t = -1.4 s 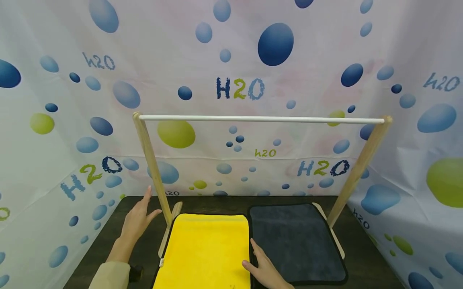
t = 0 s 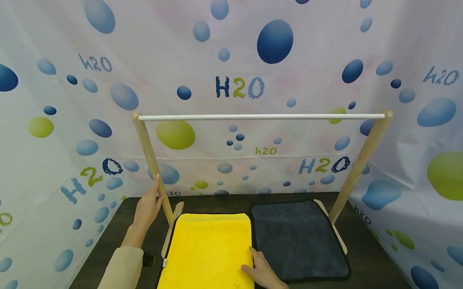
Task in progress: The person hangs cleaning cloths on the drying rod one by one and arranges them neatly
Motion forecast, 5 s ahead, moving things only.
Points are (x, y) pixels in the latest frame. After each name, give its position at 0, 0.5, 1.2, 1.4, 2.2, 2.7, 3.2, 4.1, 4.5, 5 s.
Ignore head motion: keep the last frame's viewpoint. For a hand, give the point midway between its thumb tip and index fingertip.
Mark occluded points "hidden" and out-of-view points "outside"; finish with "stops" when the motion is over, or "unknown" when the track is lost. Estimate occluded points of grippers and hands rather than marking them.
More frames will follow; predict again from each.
yellow cleaning cloth with black trim: (208, 251) (208, 251) (207, 251) (207, 251) (204, 250) (205, 250) (218, 242) (229, 197) (222, 178) (220, 146)
right hand: (245, 257) (250, 257) (244, 258) (239, 258) (239, 245) (235, 229) (232, 208) (234, 166) (228, 144) (223, 108)

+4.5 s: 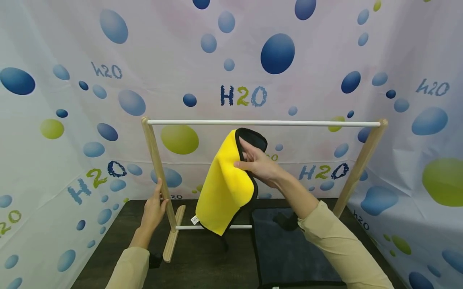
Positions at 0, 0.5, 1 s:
yellow cleaning cloth with black trim: (226, 181) (224, 150) (229, 133)
right hand: (232, 149) (228, 115) (240, 90)

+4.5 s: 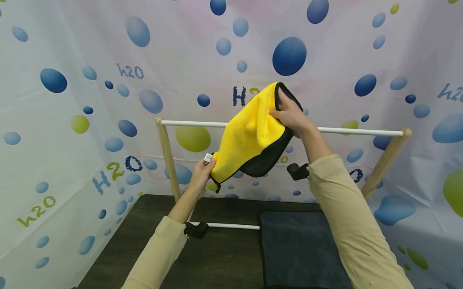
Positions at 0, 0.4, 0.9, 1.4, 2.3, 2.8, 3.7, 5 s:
yellow cleaning cloth with black trim: (251, 136) (248, 130) (235, 112) (227, 130) (228, 145) (219, 145) (216, 144) (216, 143)
left hand: (215, 157) (205, 142) (177, 101) (173, 106) (171, 133) (163, 133) (162, 143) (163, 174)
right hand: (272, 97) (278, 91) (284, 83) (275, 106) (283, 132) (272, 137) (269, 141) (265, 171)

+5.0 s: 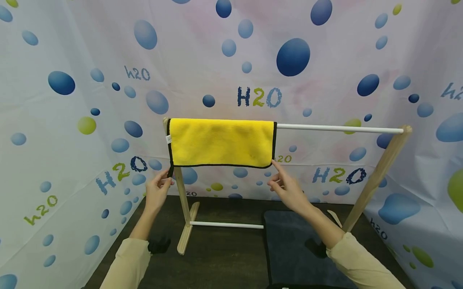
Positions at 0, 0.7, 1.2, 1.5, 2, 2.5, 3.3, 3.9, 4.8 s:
left hand: (169, 173) (175, 188) stops
right hand: (270, 171) (276, 187) (282, 202) (288, 208) (304, 218) (318, 231) (346, 246) (348, 246) unknown

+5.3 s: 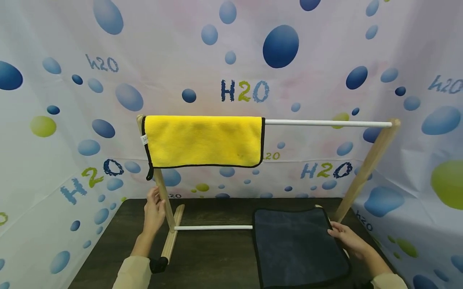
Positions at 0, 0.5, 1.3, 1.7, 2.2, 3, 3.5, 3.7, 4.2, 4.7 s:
dark gray cleaning cloth with blue backing: (299, 246) (301, 243) (322, 212) (327, 188) (332, 162) (340, 137) (343, 143) stops
right hand: (325, 228) (320, 212) (333, 173) (340, 151) (341, 119) (362, 82) (352, 93) (349, 94) stops

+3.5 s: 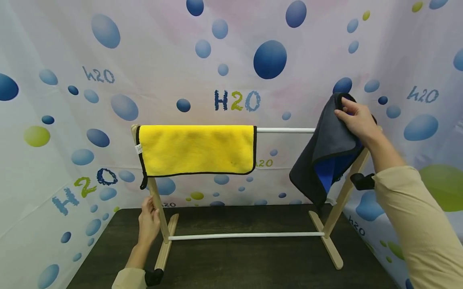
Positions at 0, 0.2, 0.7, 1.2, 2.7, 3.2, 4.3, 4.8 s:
left hand: (153, 204) (152, 203) (153, 202) (154, 200) (290, 206) (299, 204) (301, 184) (297, 180)

